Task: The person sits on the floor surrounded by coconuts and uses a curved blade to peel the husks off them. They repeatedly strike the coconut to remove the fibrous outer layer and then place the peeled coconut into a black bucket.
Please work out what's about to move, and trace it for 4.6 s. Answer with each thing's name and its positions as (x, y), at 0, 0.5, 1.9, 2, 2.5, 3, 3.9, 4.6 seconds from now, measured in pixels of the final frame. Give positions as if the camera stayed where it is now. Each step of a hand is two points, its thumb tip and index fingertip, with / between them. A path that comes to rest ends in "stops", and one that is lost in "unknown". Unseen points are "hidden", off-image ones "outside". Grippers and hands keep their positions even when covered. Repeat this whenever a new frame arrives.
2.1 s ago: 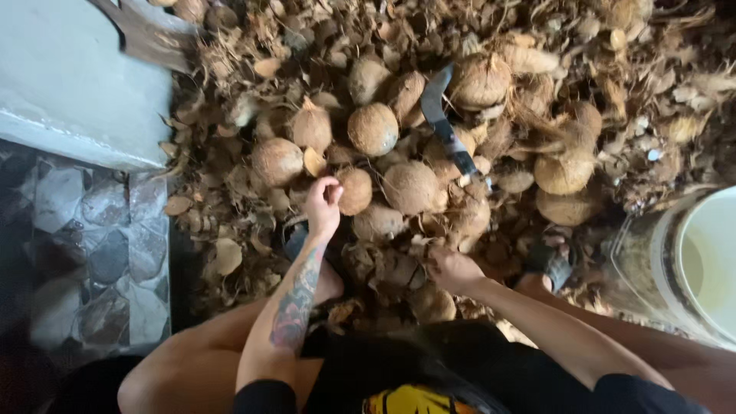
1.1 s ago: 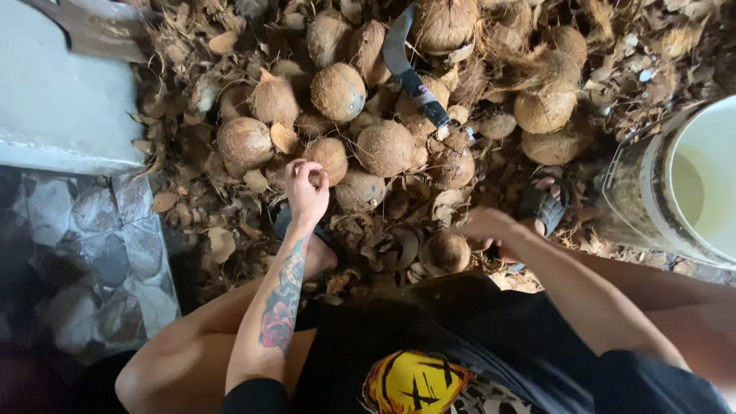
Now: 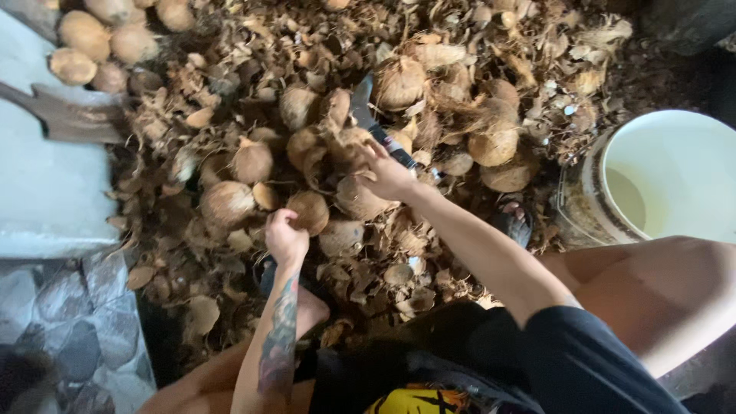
pale yellow coconut: (492, 143) (496, 141) (291, 187) (267, 178) (269, 177) stops
large fibrous brown coconut: (508, 175) (508, 175) (508, 170) (511, 169) (411, 113) (317, 180) (317, 185) (317, 178)
left hand: (302, 231)/(295, 219) (331, 194)/(325, 187) (288, 177)/(275, 163) (277, 166)/(257, 155) (280, 166)/(265, 156) (291, 176)/(268, 163) (280, 174)/(255, 171) (285, 167)/(258, 165)
right hand: (352, 184)/(355, 151) (482, 164)/(512, 125) (514, 175)/(518, 167) (523, 169)/(520, 167) (420, 140)/(418, 85) (332, 226)/(301, 180) (421, 175)/(431, 135) (387, 169)/(391, 136)

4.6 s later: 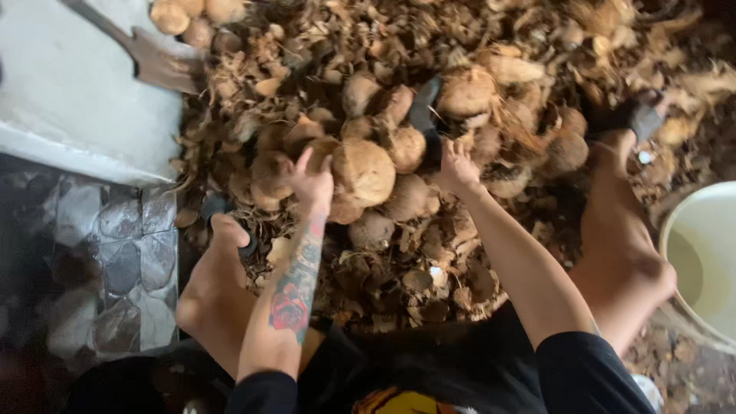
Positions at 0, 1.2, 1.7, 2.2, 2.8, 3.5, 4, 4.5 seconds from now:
curved machete with black handle: (428, 124) (420, 259) outside (494, 353) (384, 187) (367, 168) stops
large fibrous brown coconut: (361, 174) (340, 273) (355, 273) (357, 269) (350, 265) (366, 280) (376, 288) (363, 281)
left hand: (334, 157)/(310, 149) (292, 259)/(313, 240) (315, 267)/(333, 256) (322, 265)/(347, 255) (311, 259)/(337, 245) (333, 247)/(364, 252) (364, 268)/(373, 265) (347, 271)/(372, 258)
right hand: (431, 180)/(442, 148) (413, 292)/(415, 300) (404, 371)/(415, 373) (407, 353)/(412, 361) (395, 235)/(406, 230) (365, 242)/(364, 232) (401, 254)/(403, 290) (476, 183)/(462, 221)

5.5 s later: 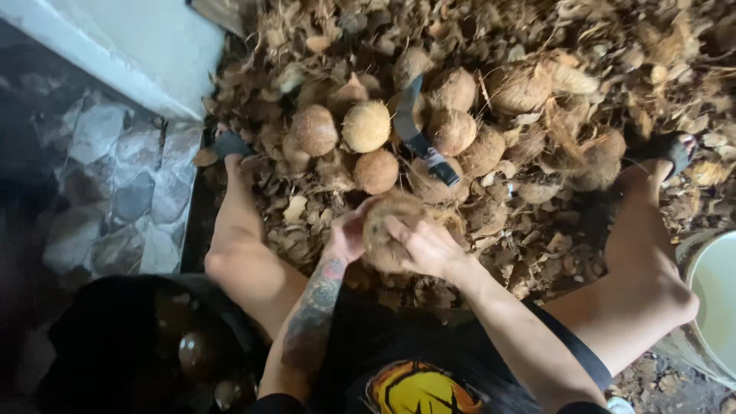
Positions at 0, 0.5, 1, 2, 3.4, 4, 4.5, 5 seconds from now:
curved machete with black handle: (415, 138) (415, 138) (415, 138) (415, 138) (415, 138) (415, 138) (415, 138) (411, 123)
large fibrous brown coconut: (392, 232) (390, 255) (370, 226) (391, 247) (355, 226) (348, 217) stops
tuft of coconut husk fibers: hidden (403, 224) (644, 154) (543, 223) (550, 219) (588, 140) (588, 98) hidden
left hand: (365, 210)/(375, 211) (371, 216)/(390, 209) (329, 214)/(365, 203) (394, 226)/(369, 227) (362, 211)/(335, 216) (339, 195)/(322, 204) (343, 188)/(318, 194) (377, 149)/(343, 133)
right hand: (393, 246)/(387, 238) (395, 235)/(394, 236) (726, 142)/(707, 156) (591, 195)/(591, 205) (592, 199)/(591, 208) (647, 137)/(631, 135) (632, 96)/(631, 106) (423, 174)/(437, 155)

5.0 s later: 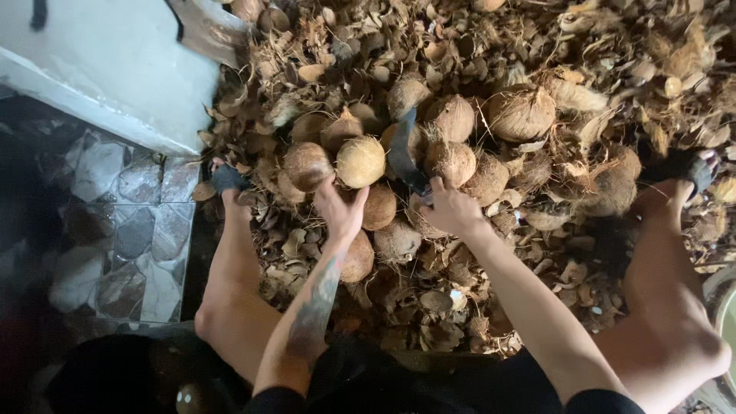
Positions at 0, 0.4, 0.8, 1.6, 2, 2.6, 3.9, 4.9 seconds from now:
curved machete with black handle: (406, 163) (413, 174) (447, 240) (397, 295) (391, 292) (394, 302) (376, 307) (431, 330)
pale yellow coconut: (360, 161) (364, 158) (333, 217) (331, 256) (340, 259) (342, 258) stops
left hand: (371, 193)/(336, 178) (387, 185)/(355, 136) (361, 227)/(320, 205) (320, 251)/(315, 246) (308, 254)/(316, 251) (314, 255)/(320, 250) (327, 250)/(324, 244) (324, 251)/(332, 244)
right hand: (421, 217)/(436, 195) (412, 231)/(423, 217) (433, 299)/(439, 300) (401, 340)/(404, 346) (389, 351)/(394, 364) (399, 348)/(409, 364) (389, 348)/(402, 352) (397, 391)/(400, 389)

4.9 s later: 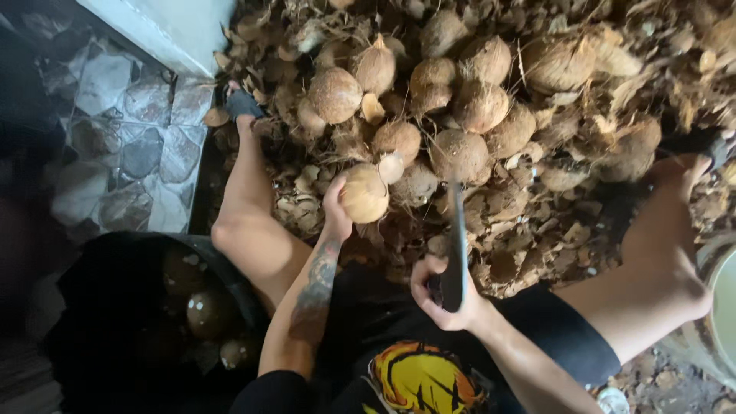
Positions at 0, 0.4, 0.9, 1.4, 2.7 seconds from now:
curved machete with black handle: (457, 247) (427, 238) (416, 230) (489, 207) (431, 212)
pale yellow coconut: (363, 193) (360, 195) (353, 191) (368, 176) (372, 190)
left hand: (345, 177)/(352, 173) (343, 177)/(358, 180) (336, 186)/(330, 187) (394, 188)/(355, 162) (342, 173)/(366, 170)
right hand: (415, 300)/(418, 299) (425, 287)/(429, 291) (416, 282)/(422, 283) (455, 256)/(457, 268) (438, 272)/(446, 291)

